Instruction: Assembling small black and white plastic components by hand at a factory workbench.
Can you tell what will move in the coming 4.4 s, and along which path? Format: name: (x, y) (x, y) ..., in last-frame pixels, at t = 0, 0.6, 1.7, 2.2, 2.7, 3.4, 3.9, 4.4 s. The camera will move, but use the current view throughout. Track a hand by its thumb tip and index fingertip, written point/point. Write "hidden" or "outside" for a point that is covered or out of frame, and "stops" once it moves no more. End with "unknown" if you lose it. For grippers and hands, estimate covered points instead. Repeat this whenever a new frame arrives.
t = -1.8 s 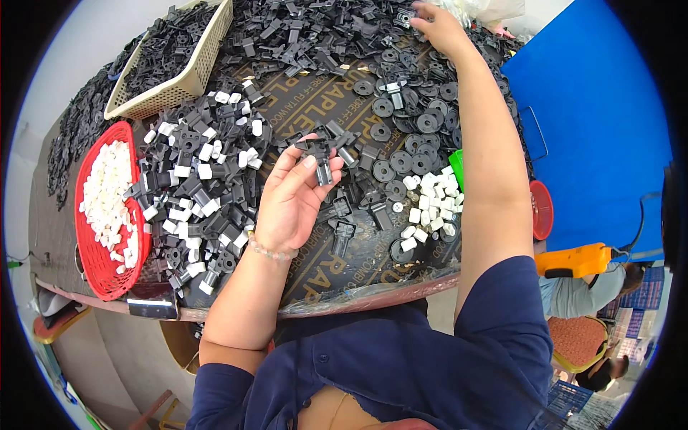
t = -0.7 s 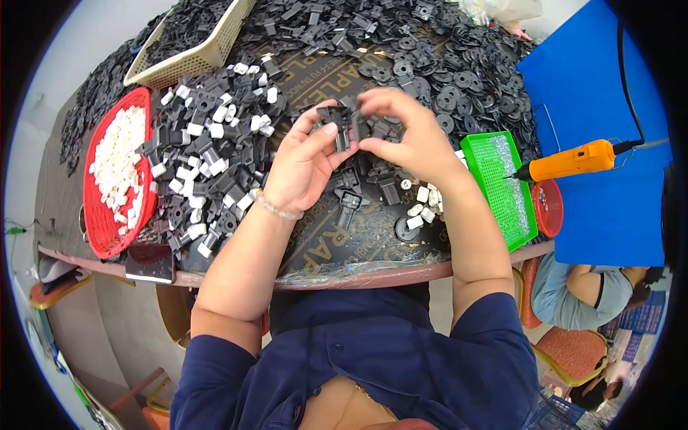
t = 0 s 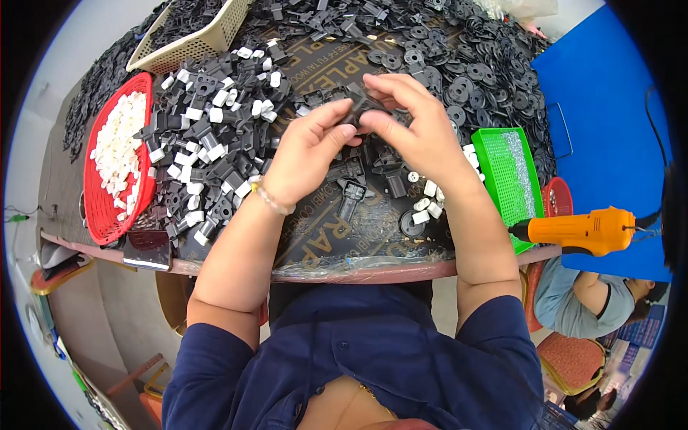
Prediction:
black plastic bracket: (353, 111) (359, 109) (334, 100) (204, 55) hidden hidden hidden hidden
black plastic plate with hole: (364, 104) (351, 102) (322, 99) (207, 45) hidden hidden hidden hidden
white plastic cap: hidden hidden (358, 122) (202, 76) hidden hidden hidden hidden
black plastic plate with hole: hidden hidden hidden hidden hidden (415, 60) (390, 124) (384, 126)
left hand: (350, 129)/(353, 109) (349, 125)/(346, 116) (345, 116)/(327, 86) (285, 89)/(318, 87) (268, 82)/(288, 78) (338, 108)/(342, 97) (361, 135)/(358, 112) (354, 124)/(366, 112)
right hand: (368, 122)/(368, 91) (429, 147)/(437, 136) (355, 129)/(357, 107) (195, 99)/(213, 42) (419, 88)/(414, 56) (411, 77)/(412, 61) (380, 147)/(369, 115) (380, 143)/(377, 107)

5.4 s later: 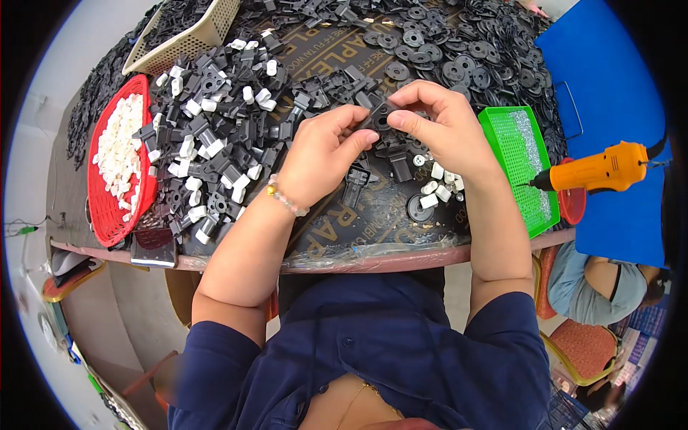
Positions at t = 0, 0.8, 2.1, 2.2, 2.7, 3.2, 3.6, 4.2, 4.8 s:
black plastic bracket: (373, 121) (332, 92) (345, 101) (348, 101) (363, 109) (164, 110) hidden hidden hidden
black plastic plate with hole: (383, 118) (317, 87) (326, 99) (328, 98) (353, 95) (168, 100) hidden hidden hidden
white plastic cap: hidden (399, 104) (378, 115) (377, 116) (376, 141) (164, 124) (161, 125) hidden hidden
left hand: (372, 138)/(370, 126) (339, 101)/(329, 74) (354, 110)/(325, 68) (359, 113)/(332, 70) (355, 120)/(354, 70) (301, 81)/(335, 79) (322, 91)/(342, 83) (301, 108)/(337, 87) (321, 97)/(348, 85)
right hand: (393, 121)/(391, 107) (402, 104)/(402, 97) (376, 123)/(374, 98) (374, 128)/(375, 102) (356, 168)/(354, 75) (170, 123)/(164, 61) outside (198, 55)/(190, 30) (206, 48)/(198, 39)

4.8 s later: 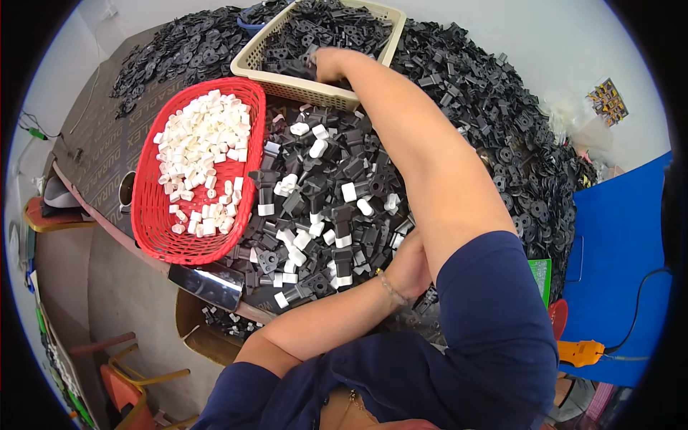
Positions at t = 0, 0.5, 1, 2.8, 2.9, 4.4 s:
handful of black plastic plates: (312, 59) (516, 111) hidden hidden hidden hidden
black plastic bracket: hidden hidden (428, 238) (470, 261) (470, 261) (471, 268)
black plastic plate with hole: hidden hidden (493, 230) (482, 263) stops
left hand: (436, 223)/(454, 219) (441, 216)/(446, 202) (427, 251)/(434, 226) (462, 259)/(468, 244) (463, 260)/(468, 245) (463, 278)/(464, 265)
right hand: (321, 86)/(312, 68) (504, 97)/(505, 96) (488, 242)/(500, 218) (460, 284)/(490, 255) (461, 284)/(490, 255) (486, 278)/(490, 264)

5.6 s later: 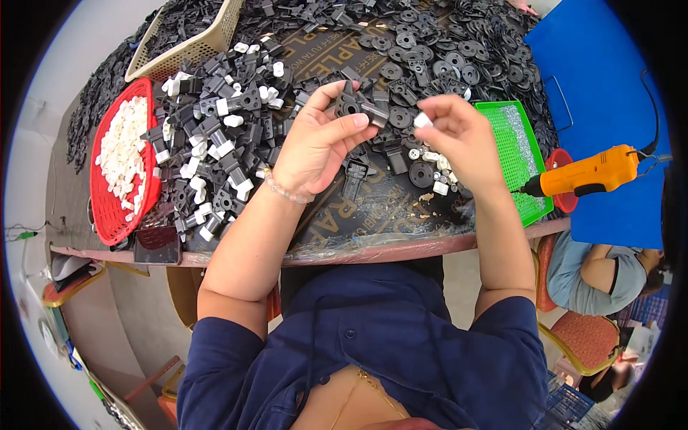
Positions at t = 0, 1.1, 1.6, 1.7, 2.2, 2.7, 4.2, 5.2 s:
black plastic bracket: (365, 109) (229, 41) hidden hidden hidden hidden hidden hidden
black plastic plate with hole: (348, 104) (232, 30) hidden hidden hidden hidden hidden hidden
white plastic cap: (423, 121) (222, 58) hidden hidden hidden hidden hidden hidden
black plastic bracket: hidden hidden hidden hidden (352, 127) (357, 112) (334, 91) (357, 96)
black plastic plate with hole: hidden hidden hidden (414, 71) (413, 87) (374, 95) (321, 83) (344, 87)
white plastic cap: hidden hidden hidden hidden hidden hidden (397, 111) (370, 115)
left hand: (363, 117)/(354, 83) (289, 78)/(320, 70) (304, 81)/(314, 75) (333, 96)/(334, 97) (364, 142)/(359, 119) (351, 109)/(356, 83) (338, 99)/(331, 82) (338, 93)/(355, 85)
right hand: (419, 137)/(419, 122) (210, 81)/(230, 21) (400, 58)/(392, 48) (422, 74)/(410, 61) (417, 89)/(412, 71) (377, 113)/(375, 82) (400, 121)/(392, 111) (354, 123)/(344, 67)

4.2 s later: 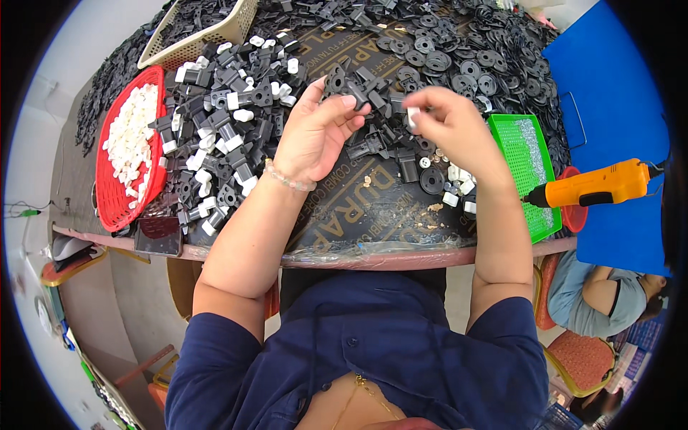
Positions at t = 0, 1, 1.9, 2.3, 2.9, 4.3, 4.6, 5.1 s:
black plastic bracket: (349, 91) (373, 98) hidden hidden hidden hidden hidden hidden
black plastic plate with hole: (337, 82) (359, 87) hidden hidden hidden hidden hidden hidden
white plastic cap: (413, 116) (384, 119) hidden hidden hidden hidden hidden hidden
black plastic bracket: hidden hidden hidden hidden (358, 103) (384, 122) (392, 118) (379, 106)
black plastic plate with hole: hidden hidden hidden (469, 69) (416, 117) (395, 110) (402, 111) (374, 94)
left hand: (353, 99)/(346, 82) (353, 94)/(371, 86) (339, 88)/(343, 84) (359, 154)/(364, 131) (361, 118)/(372, 117) (368, 122)/(375, 106) (389, 135)/(393, 113) (375, 118)/(375, 114)
right hand: (415, 127)/(407, 116) (368, 126)/(361, 67) (460, 105)/(453, 91) (472, 77)/(468, 64) (398, 127)/(401, 105) (398, 128)/(398, 90) (413, 114)/(410, 95) (437, 136)/(446, 130)

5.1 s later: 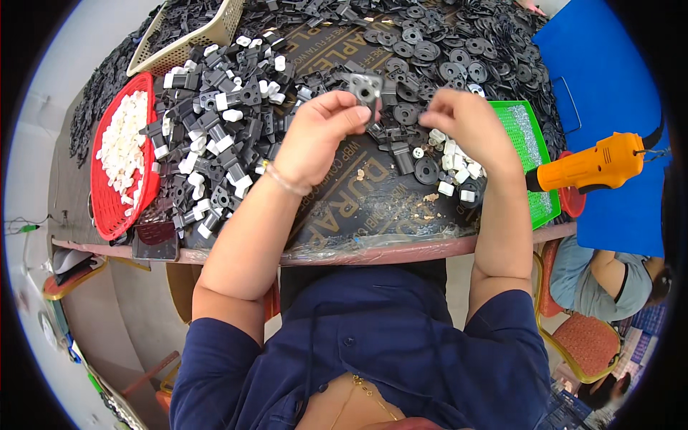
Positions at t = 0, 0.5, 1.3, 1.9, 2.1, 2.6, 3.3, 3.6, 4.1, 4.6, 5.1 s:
black plastic bracket: (370, 99) (354, 92) (293, 65) hidden hidden hidden hidden hidden hidden hidden hidden
black plastic plate with hole: (364, 87) (333, 85) (292, 51) hidden hidden hidden hidden hidden hidden hidden hidden
white plastic cap: hidden (384, 104) (296, 86) hidden hidden hidden hidden hidden hidden hidden hidden
black plastic bracket: hidden hidden hidden hidden (348, 106) (345, 107) (360, 98) (361, 93) (363, 93) (357, 95) (368, 91)
black plastic plate with hole: hidden hidden hidden hidden (406, 70) (396, 71) (381, 83) (378, 81) (376, 84) (369, 84) (380, 95)
left hand: (367, 111)/(366, 107) (353, 100)/(343, 78) (302, 78)/(339, 68) (313, 80)/(324, 72) (353, 121)/(347, 94) (348, 122)/(347, 92) (351, 99)/(353, 83) (346, 96)/(349, 77) (349, 98)/(358, 79) (346, 98)/(357, 81) (366, 108)/(368, 83)
right hand: (431, 127)/(439, 120) (389, 106)/(386, 96) (284, 104)/(286, 35) (373, 58)/(372, 47) (417, 84)/(408, 65) (395, 86)/(408, 78) (383, 101)/(376, 65) (379, 96)/(378, 66) (376, 97)/(378, 67) (371, 94)/(375, 68) (388, 87)/(381, 78)

